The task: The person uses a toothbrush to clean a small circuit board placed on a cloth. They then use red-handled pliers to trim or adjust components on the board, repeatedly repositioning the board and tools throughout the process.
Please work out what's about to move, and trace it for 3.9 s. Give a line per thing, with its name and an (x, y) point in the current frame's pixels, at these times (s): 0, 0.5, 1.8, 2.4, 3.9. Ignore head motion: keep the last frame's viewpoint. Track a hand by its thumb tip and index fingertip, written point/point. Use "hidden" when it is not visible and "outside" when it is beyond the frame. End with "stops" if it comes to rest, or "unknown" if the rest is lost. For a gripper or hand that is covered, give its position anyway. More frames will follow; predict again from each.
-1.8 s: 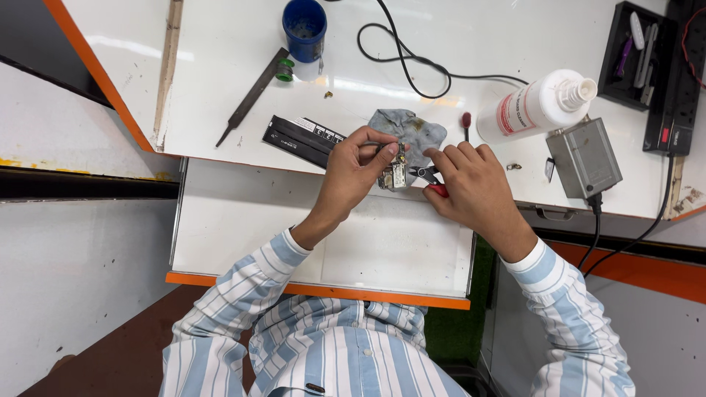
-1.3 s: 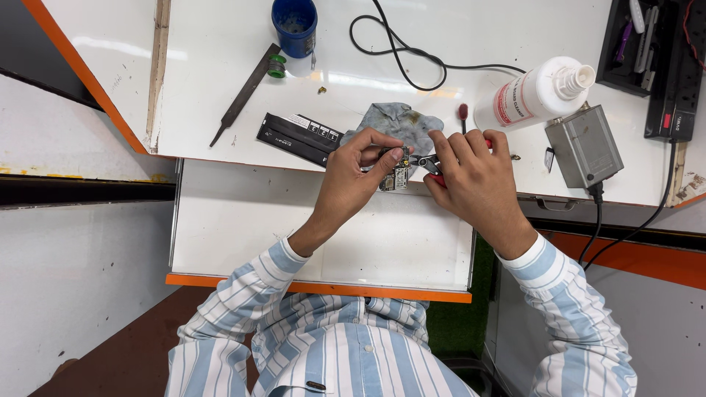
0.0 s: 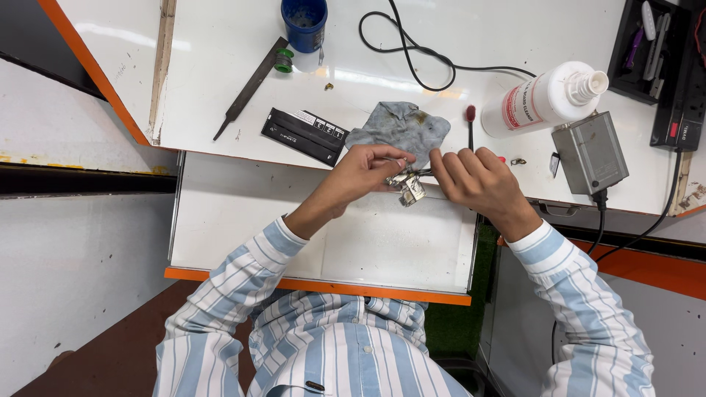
small circuit board: (408, 187) (406, 190) (407, 164) (419, 150) (405, 155)
red-handled pliers: (428, 173) (433, 177) (473, 174) (432, 186) (416, 188)
left hand: (402, 164)/(412, 159) (409, 170)/(414, 161) (399, 164)/(398, 151) (400, 175)/(408, 164) (388, 154)/(386, 149)
right hand: (439, 155)/(443, 145) (427, 189)/(432, 147) (456, 166)/(459, 146) (416, 161)/(419, 164) (400, 175)/(409, 165)

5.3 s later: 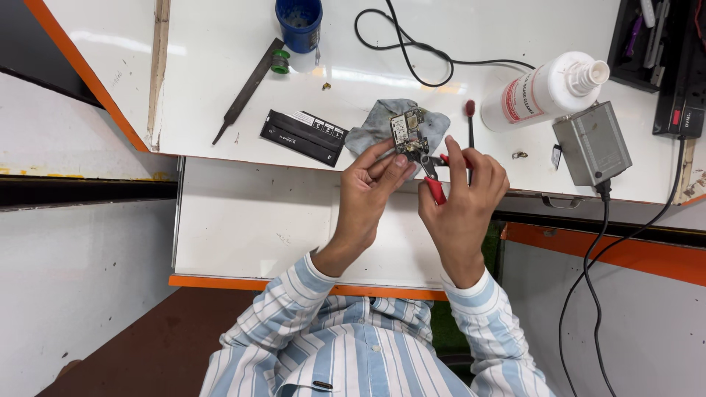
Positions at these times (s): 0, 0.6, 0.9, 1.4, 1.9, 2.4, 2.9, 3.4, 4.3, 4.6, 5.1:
small circuit board: (407, 133) (402, 138) (402, 136) (400, 135) (391, 137) (391, 147) (381, 133) (391, 135) (388, 135) (388, 135) (397, 130)
red-handled pliers: (435, 174) (429, 170) (426, 168) (426, 170) (425, 169) (426, 172) (462, 159) (463, 169) (426, 234) (413, 240) (439, 198)
small gold metal component: hidden hidden hidden hidden (403, 143) (406, 148) (461, 129) (452, 142) hidden hidden (266, 85)
left hand: (402, 161)/(403, 138) (394, 149)/(398, 148) (392, 146)/(396, 142) (390, 145)/(393, 140) (391, 151)/(382, 148) (396, 159)/(387, 157) (382, 142)/(377, 136) (392, 138)/(387, 129) (394, 189)/(396, 173) (324, 108)/(333, 82) (396, 147)/(395, 120)
right hand: (429, 182)/(448, 143) (431, 165)/(436, 137) (423, 172)/(423, 147) (417, 178)/(415, 153) (419, 176)/(436, 136) (419, 175)/(432, 142) (447, 159)/(444, 147) (454, 171)/(463, 154) (417, 239)/(423, 214) (404, 245)/(410, 219) (428, 200)/(440, 180)

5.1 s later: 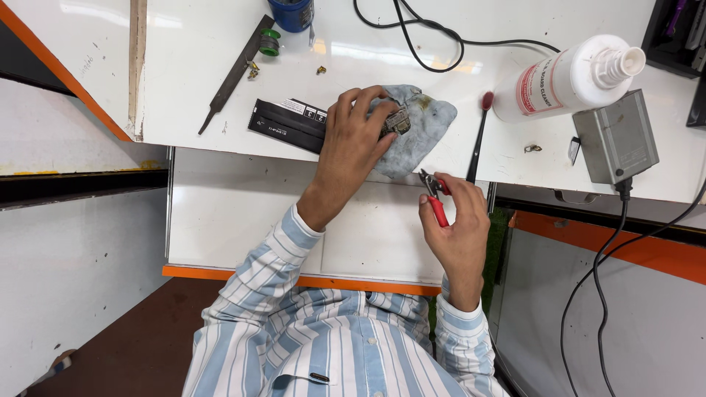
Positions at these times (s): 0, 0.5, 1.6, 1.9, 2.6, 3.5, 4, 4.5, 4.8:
small circuit board: (394, 121) (393, 141) (390, 149) (389, 151) (391, 151) (392, 145) (392, 149) stops
red-handled pliers: (437, 196) (439, 191) (421, 165) (418, 161) (416, 159) (417, 160) (421, 158) (428, 165) (460, 162)
left hand: (393, 139)/(392, 109) (393, 154)/(398, 122) (390, 164)/(391, 137) (394, 169)/(393, 139) (401, 165)/(394, 137) (402, 165)/(396, 136) (399, 164)/(395, 135) (399, 165)/(393, 134) (401, 167)/(399, 139)
right hand: (425, 198)/(439, 176) (428, 193)/(443, 173) (420, 179)/(425, 147) (421, 176)/(422, 142) (420, 174)/(423, 145) (416, 175)/(420, 140) (436, 168)/(423, 136) (424, 172)/(428, 138) (447, 160)/(459, 131)

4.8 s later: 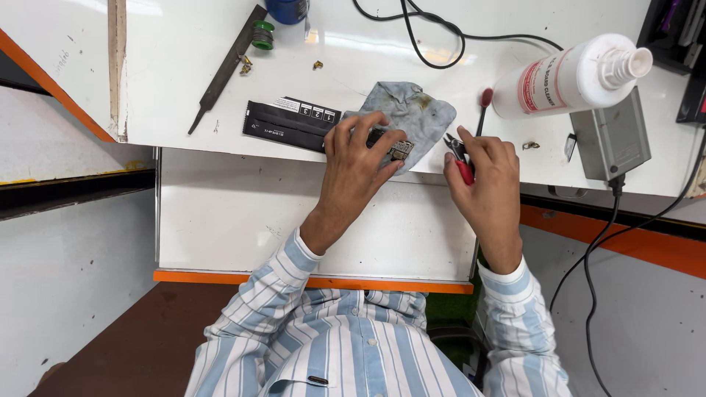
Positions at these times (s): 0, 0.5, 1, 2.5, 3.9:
red-handled pliers: (462, 161) (439, 230) (418, 238) (414, 187) (431, 239)
stained blue-grey cloth: (407, 119) (407, 119) (407, 119) (392, 122) (394, 124)
left hand: (401, 166)/(400, 139) (396, 165)/(401, 134) (389, 170)/(395, 140) (397, 178)/(390, 145) (411, 162)/(387, 131)
right hand: (449, 159)/(461, 130) (458, 237)/(419, 197) (415, 245)/(412, 214) (403, 196)/(427, 194) (426, 248)/(409, 220)

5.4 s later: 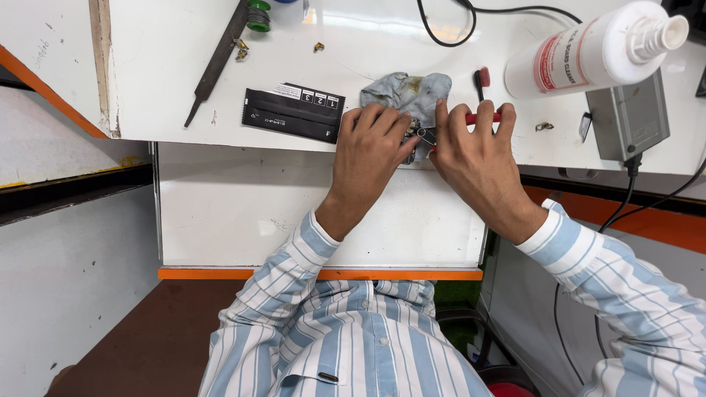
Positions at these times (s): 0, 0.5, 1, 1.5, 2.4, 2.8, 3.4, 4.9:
red-handled pliers: (436, 136) (430, 136) (429, 134) (427, 138) (465, 180) (413, 250) (420, 229) (404, 222)
left hand: (417, 143)/(406, 119) (416, 144)/(407, 118) (416, 145)/(408, 121) (414, 148)/(408, 123) (415, 161)/(407, 115) (414, 160)/(408, 119) (379, 123)/(376, 100) (303, 71)/(311, 73)
right hand: (439, 148)/(447, 104) (447, 141)/(451, 118) (448, 136)/(462, 143) (444, 140)/(457, 150) (441, 191)/(435, 174) (423, 246)/(390, 222) (407, 225)/(417, 205) (396, 235)/(405, 205)

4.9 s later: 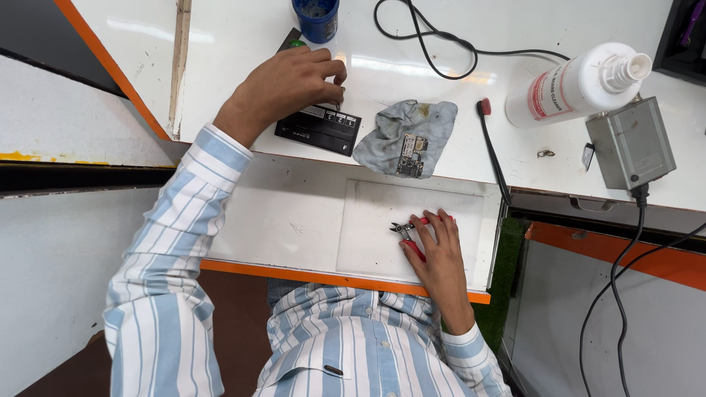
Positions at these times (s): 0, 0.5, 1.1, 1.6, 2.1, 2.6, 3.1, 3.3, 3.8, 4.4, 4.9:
red-handled pliers: (411, 234) (443, 226) (448, 235) (482, 209) (479, 152) (475, 150) (467, 145) (466, 146) (478, 148) stops
left hand: (329, 92)/(336, 94) (396, 134)/(404, 116) (419, 147)/(419, 138) stops
right hand: (403, 246)/(414, 218) (441, 227)/(442, 210) (444, 226)/(447, 209) (487, 203)/(472, 196) (470, 135)/(459, 134) (469, 132)/(457, 131) (456, 135)/(450, 136) (454, 137)/(448, 138) (470, 133)/(461, 128) (468, 132)/(458, 129) (478, 139)/(460, 140)

